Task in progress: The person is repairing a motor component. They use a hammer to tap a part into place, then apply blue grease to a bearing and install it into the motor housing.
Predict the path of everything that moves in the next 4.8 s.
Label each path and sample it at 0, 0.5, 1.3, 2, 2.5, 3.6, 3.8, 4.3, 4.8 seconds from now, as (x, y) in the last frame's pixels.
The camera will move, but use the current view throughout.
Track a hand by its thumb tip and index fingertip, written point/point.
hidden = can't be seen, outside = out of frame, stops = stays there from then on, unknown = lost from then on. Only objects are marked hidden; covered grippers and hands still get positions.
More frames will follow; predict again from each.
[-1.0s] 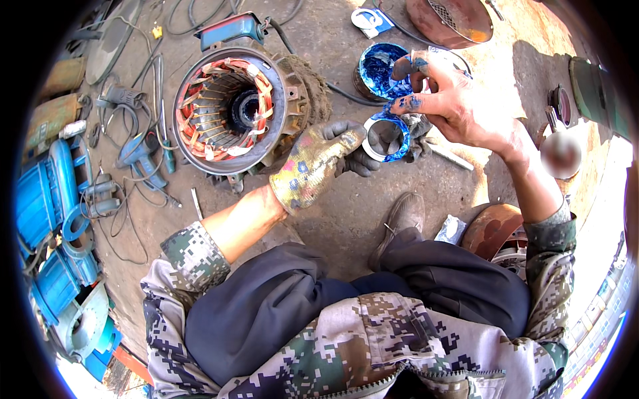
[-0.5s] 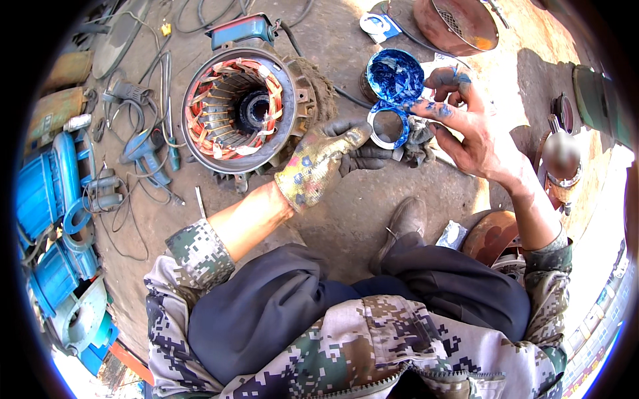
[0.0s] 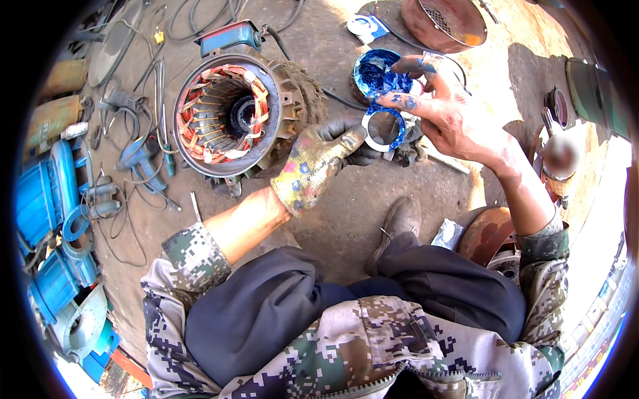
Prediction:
metal ring with blue grease: (383, 129) (377, 121) (386, 127) (379, 114) (379, 106) (381, 102) (378, 99) (374, 104) (375, 98)
left hand: (362, 134)/(372, 130) (350, 125)/(363, 118) (364, 130)/(374, 127) (359, 123)/(367, 115) (359, 120)/(368, 110) (363, 119)/(371, 108) (358, 113)/(370, 102) (346, 113)/(364, 111) (349, 109)/(369, 104)
right hand: (425, 115)/(382, 102) (432, 136)/(401, 111) (432, 112)/(387, 104) (432, 142)/(403, 121) (427, 144)/(399, 112) (417, 152)/(397, 116) (411, 163)/(389, 135) (411, 157)/(386, 124) (412, 159)/(390, 122)

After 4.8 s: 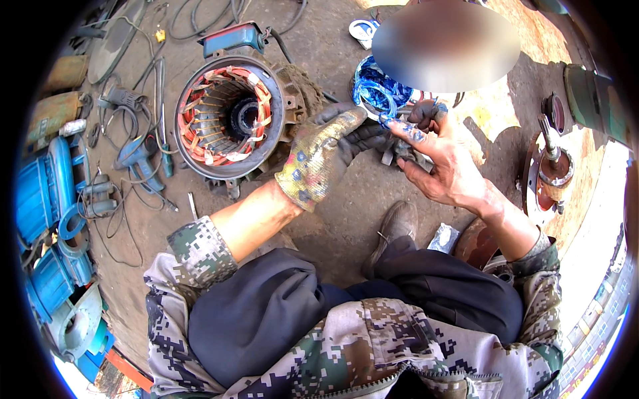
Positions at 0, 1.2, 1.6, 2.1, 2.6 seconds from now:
metal ring with blue grease: (375, 104) (390, 118) (389, 117) stops
left hand: (350, 114)/(369, 110) (370, 130)/(380, 125) (368, 125)/(382, 122) (367, 128)/(384, 121) (361, 124)/(376, 121)
right hand: (410, 163)/(389, 127) (409, 139)/(390, 86) (408, 150)/(389, 109) (398, 167)/(389, 124) (403, 173)/(391, 148)

